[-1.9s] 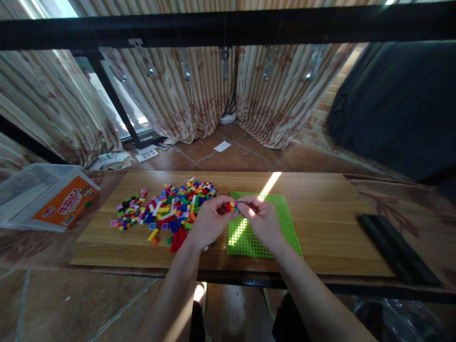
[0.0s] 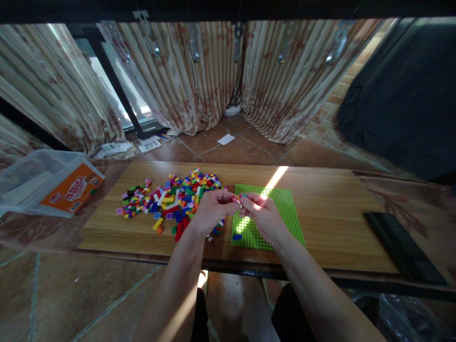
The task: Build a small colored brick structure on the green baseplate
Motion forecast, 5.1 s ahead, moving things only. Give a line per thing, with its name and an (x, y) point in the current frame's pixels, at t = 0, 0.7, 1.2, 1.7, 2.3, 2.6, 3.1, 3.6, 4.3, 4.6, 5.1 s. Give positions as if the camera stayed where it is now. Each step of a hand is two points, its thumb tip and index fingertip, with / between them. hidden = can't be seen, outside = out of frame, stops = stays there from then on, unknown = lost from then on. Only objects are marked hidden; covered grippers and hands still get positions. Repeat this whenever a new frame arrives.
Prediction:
yellow brick: hidden (242, 199) (240, 197) hidden hidden hidden (231, 202) (226, 201) (220, 201) (229, 201) (262, 186)
left hand: (243, 206)/(239, 202) (235, 204)/(233, 197) (232, 200)/(233, 194) (239, 193)/(240, 201) (237, 192)/(240, 202) (239, 193)/(241, 203) (224, 191)/(233, 199) (214, 202)/(217, 206) (222, 208)/(223, 202) (225, 212)/(227, 203) (219, 200)/(218, 204)
right hand: (239, 197)/(237, 202) (244, 194)/(243, 197) (244, 194)/(243, 192) (241, 193)/(238, 195) (241, 194)/(237, 195) (242, 195)/(237, 196) (238, 196)/(236, 200) (222, 206)/(219, 205) (225, 206)/(222, 201) (227, 202)/(227, 204) (264, 191)/(263, 191)

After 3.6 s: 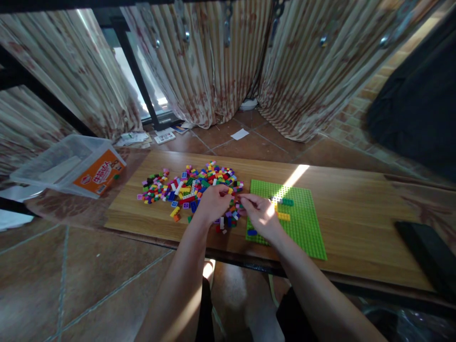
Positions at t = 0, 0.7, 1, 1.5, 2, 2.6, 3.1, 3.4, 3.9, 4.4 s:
small red brick: hidden hidden hidden hidden (251, 197) (267, 202) (251, 199) (252, 200) (302, 195) (295, 213)
yellow brick: (243, 195) (237, 194) (247, 195) (283, 183) (302, 196) hidden hidden hidden hidden hidden
left hand: (231, 195)/(233, 199) (239, 201)/(240, 196) (241, 206)/(245, 197) (236, 194)/(234, 197) (263, 200)/(265, 200) (268, 190)/(273, 195) (252, 190)/(253, 190) (253, 190)/(254, 191) (233, 186)/(229, 189) (243, 190)/(234, 188)
right hand: (240, 199)/(236, 198) (243, 200)/(240, 194) (246, 196)/(245, 198) (286, 188)/(284, 188) (304, 199)/(302, 200) (273, 196)/(268, 195) (250, 203)/(251, 197) (251, 205)/(248, 198) (304, 193)/(298, 197) (296, 209)/(294, 218)

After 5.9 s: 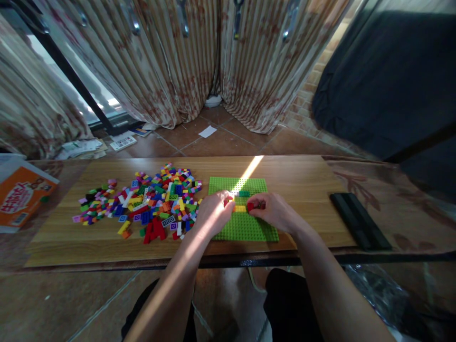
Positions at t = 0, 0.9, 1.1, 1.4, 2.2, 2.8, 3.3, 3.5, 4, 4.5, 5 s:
left hand: (233, 203)/(233, 202) (217, 194)/(220, 190) (221, 197)/(222, 192) (221, 198)/(222, 192) (240, 205)/(229, 192) (246, 206)/(231, 191) (247, 206)/(232, 191) (246, 206)/(232, 190) (219, 191)/(215, 183) (170, 176)/(168, 173) (143, 178)/(142, 177)
right hand: (252, 212)/(246, 209) (255, 204)/(253, 206) (255, 203)/(253, 207) (256, 202)/(257, 209) (250, 204)/(251, 210) (247, 204)/(252, 209) (246, 205)/(253, 209) (248, 203)/(256, 211) (258, 179)/(259, 191) (223, 194)/(223, 201) (185, 220)/(182, 219)

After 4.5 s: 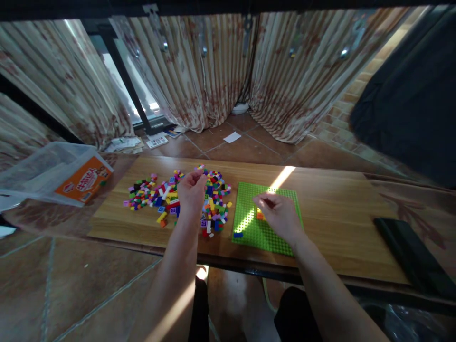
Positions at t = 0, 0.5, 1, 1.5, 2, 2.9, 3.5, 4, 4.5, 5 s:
gray brick: hidden hidden hidden hidden (249, 187) (277, 208) (273, 207) (267, 204) (263, 202) (263, 202)
left hand: (209, 176)/(206, 172) (187, 175)/(185, 174) (183, 176)/(181, 175) (188, 177)/(186, 174) (221, 186)/(220, 183) (256, 202)/(258, 201) (255, 203)/(256, 201) (267, 208)/(269, 205) (266, 204)/(265, 204) (272, 209)/(266, 207)
right hand: (256, 199)/(254, 206) (216, 219)/(213, 217) (211, 217)/(203, 216) (199, 215)/(200, 215) (252, 190)/(247, 186) (281, 207)/(280, 211) (278, 205)/(277, 210) (273, 200)/(271, 207) (269, 205)/(265, 205) (268, 200)/(266, 203)

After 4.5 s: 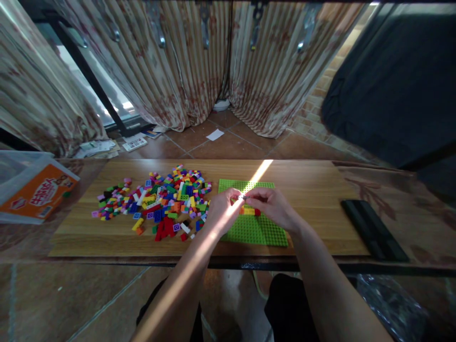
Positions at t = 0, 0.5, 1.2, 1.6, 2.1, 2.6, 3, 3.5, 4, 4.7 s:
gray brick: (242, 198) (241, 198) (257, 198) hidden hidden hidden hidden hidden (247, 204) (247, 204)
left hand: (245, 199)/(243, 199) (251, 204)/(245, 202) (233, 202)/(235, 196) (237, 206)/(236, 200) (237, 207)/(237, 200) (238, 207)/(237, 201) (239, 208)/(237, 203) (240, 209)/(238, 203) (239, 209)/(237, 202) (244, 205)/(236, 201)
right hand: (246, 200)/(244, 201) (245, 195)/(245, 198) (254, 196)/(253, 196) (247, 200)/(246, 201) (246, 200)/(245, 202) (246, 200)/(246, 200) (246, 201)/(247, 203) (244, 203)/(246, 203) (254, 193)/(252, 199) (249, 200)/(248, 204)

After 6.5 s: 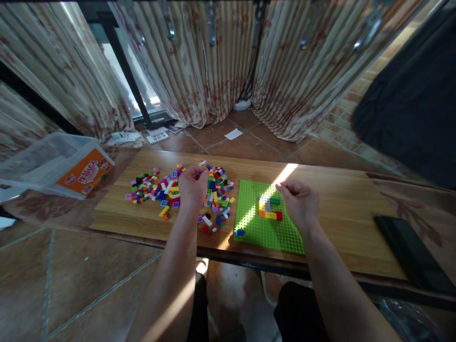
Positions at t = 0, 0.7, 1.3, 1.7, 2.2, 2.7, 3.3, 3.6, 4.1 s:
small red brick: (279, 216) (279, 215) (278, 214) (278, 214) (279, 214) (279, 214) (296, 200) (279, 191) (219, 200)
left hand: (208, 172)/(209, 171) (269, 214)/(270, 211) (272, 213)/(271, 217) (273, 213)/(272, 218) (273, 214)/(273, 216) (273, 212)/(273, 216) (273, 214)/(273, 216) (264, 202)/(265, 205) (207, 186)/(205, 185)
right hand: (278, 186)/(276, 189) (278, 222)/(276, 217) (279, 218)/(277, 218) (279, 218)/(274, 216) (278, 217)/(272, 215) (279, 216)/(272, 216) (295, 205)/(291, 200) (278, 195)/(278, 186) (221, 205)/(218, 196)

